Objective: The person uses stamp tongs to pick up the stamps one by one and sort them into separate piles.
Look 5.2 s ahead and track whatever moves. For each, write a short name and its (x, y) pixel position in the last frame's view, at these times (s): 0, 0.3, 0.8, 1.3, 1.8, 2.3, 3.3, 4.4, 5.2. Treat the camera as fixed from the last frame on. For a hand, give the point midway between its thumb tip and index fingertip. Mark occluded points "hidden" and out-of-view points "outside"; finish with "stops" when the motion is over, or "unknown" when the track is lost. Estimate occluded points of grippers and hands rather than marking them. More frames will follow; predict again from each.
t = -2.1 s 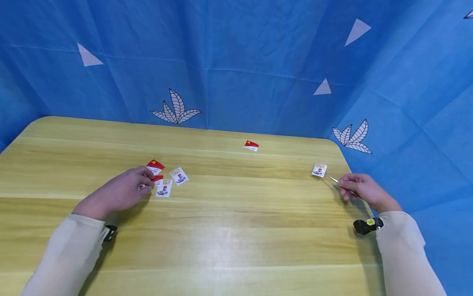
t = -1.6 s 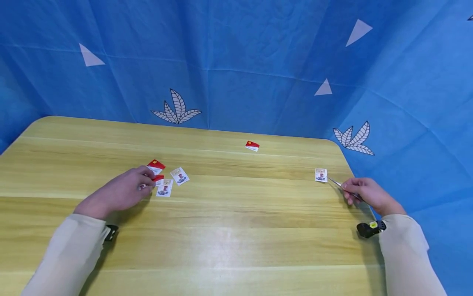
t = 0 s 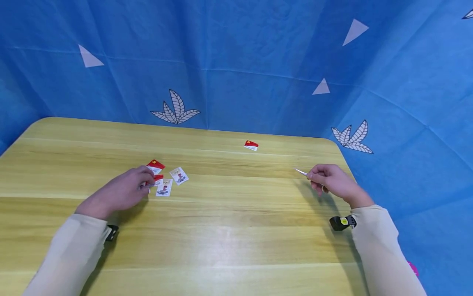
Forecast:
metal stamp tongs: (307, 175) (298, 176) (288, 176) (277, 179) (259, 180) (241, 178) (218, 179) (191, 182) (179, 183)
right hand: (308, 176) (301, 179) (291, 179) (279, 181) (262, 182) (245, 180) (222, 181) (195, 184) (183, 186)

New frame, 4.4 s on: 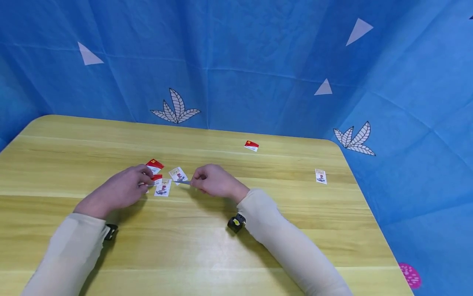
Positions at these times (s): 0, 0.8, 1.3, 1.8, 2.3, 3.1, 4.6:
metal stamp tongs: (190, 183) (178, 183) (175, 184) (174, 185) (174, 184) (181, 176) (210, 170)
red and white flag stamp: (156, 179) (156, 179) (156, 179) (156, 179) (154, 178) (158, 171) (186, 162)
left hand: (157, 187) (156, 187) (156, 186) (155, 186) (155, 186) (153, 178) (163, 196)
right hand: (194, 185) (182, 186) (180, 186) (178, 187) (178, 186) (186, 178) (212, 172)

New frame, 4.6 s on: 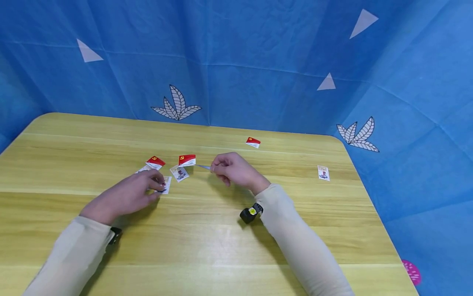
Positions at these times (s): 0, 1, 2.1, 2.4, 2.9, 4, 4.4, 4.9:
metal stamp tongs: (211, 169) (228, 164) (242, 162) (246, 160) (254, 156) (260, 152) (259, 154) (264, 154)
red and white flag stamp: (187, 160) (205, 155) (221, 151) (226, 149) (234, 145) (243, 141) stops
right hand: (214, 170) (231, 166) (244, 164) (248, 163) (255, 159) (262, 154) (261, 156) (266, 158)

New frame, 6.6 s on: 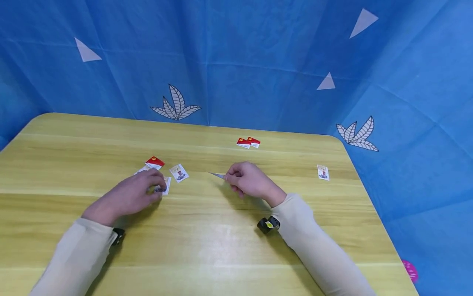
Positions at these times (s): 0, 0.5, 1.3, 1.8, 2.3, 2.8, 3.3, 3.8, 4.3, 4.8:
metal stamp tongs: (225, 177) (213, 181) (191, 187) (186, 189) (185, 190) (183, 189) (182, 189) (187, 187) (198, 184) (211, 182)
white illustrated stamp: (163, 186) (163, 186) (163, 186) (163, 186) (163, 186) (163, 186) (162, 185) (166, 183) (175, 179) (189, 176)
left hand: (167, 193) (167, 193) (167, 191) (167, 191) (166, 191) (167, 190) (167, 192) (159, 185) (147, 185) (145, 191)
right hand: (227, 179) (216, 184) (195, 190) (191, 192) (190, 192) (188, 192) (187, 192) (193, 189) (203, 186) (214, 184)

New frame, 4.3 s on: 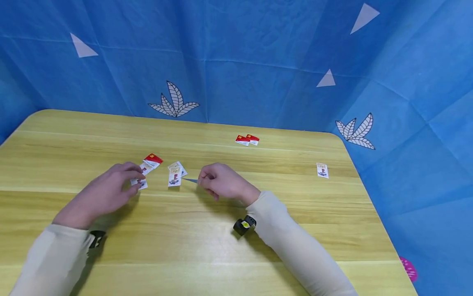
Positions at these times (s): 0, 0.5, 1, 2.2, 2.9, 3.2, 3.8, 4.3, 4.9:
metal stamp tongs: (197, 182) (211, 180) (218, 178) (240, 171) (250, 170) (256, 171) (268, 173) (281, 173) (291, 176)
white illustrated stamp: (174, 177) (188, 174) (195, 172) (218, 163) (229, 161) (233, 162) (247, 164) (259, 164) (270, 165)
right hand: (202, 183) (213, 182) (222, 180) (244, 174) (253, 173) (257, 173) (271, 175) (283, 176) (293, 178)

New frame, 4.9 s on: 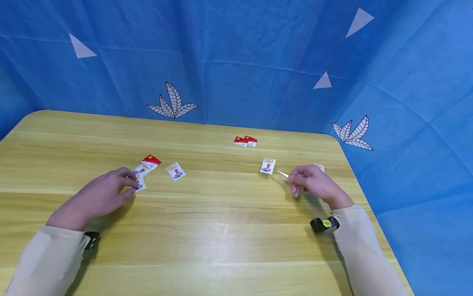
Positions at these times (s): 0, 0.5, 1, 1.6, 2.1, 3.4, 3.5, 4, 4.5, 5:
metal stamp tongs: (288, 177) (294, 177) (304, 177) (315, 179) (326, 180) (332, 182) (333, 182) (336, 180) (324, 181) (301, 183)
white illustrated stamp: (268, 166) (273, 166) (284, 166) (295, 167) (305, 166) (314, 169) stops
right hand: (290, 179) (296, 180) (306, 180) (317, 182) (326, 182) (332, 185) (333, 186) (335, 183) (324, 183) (303, 186)

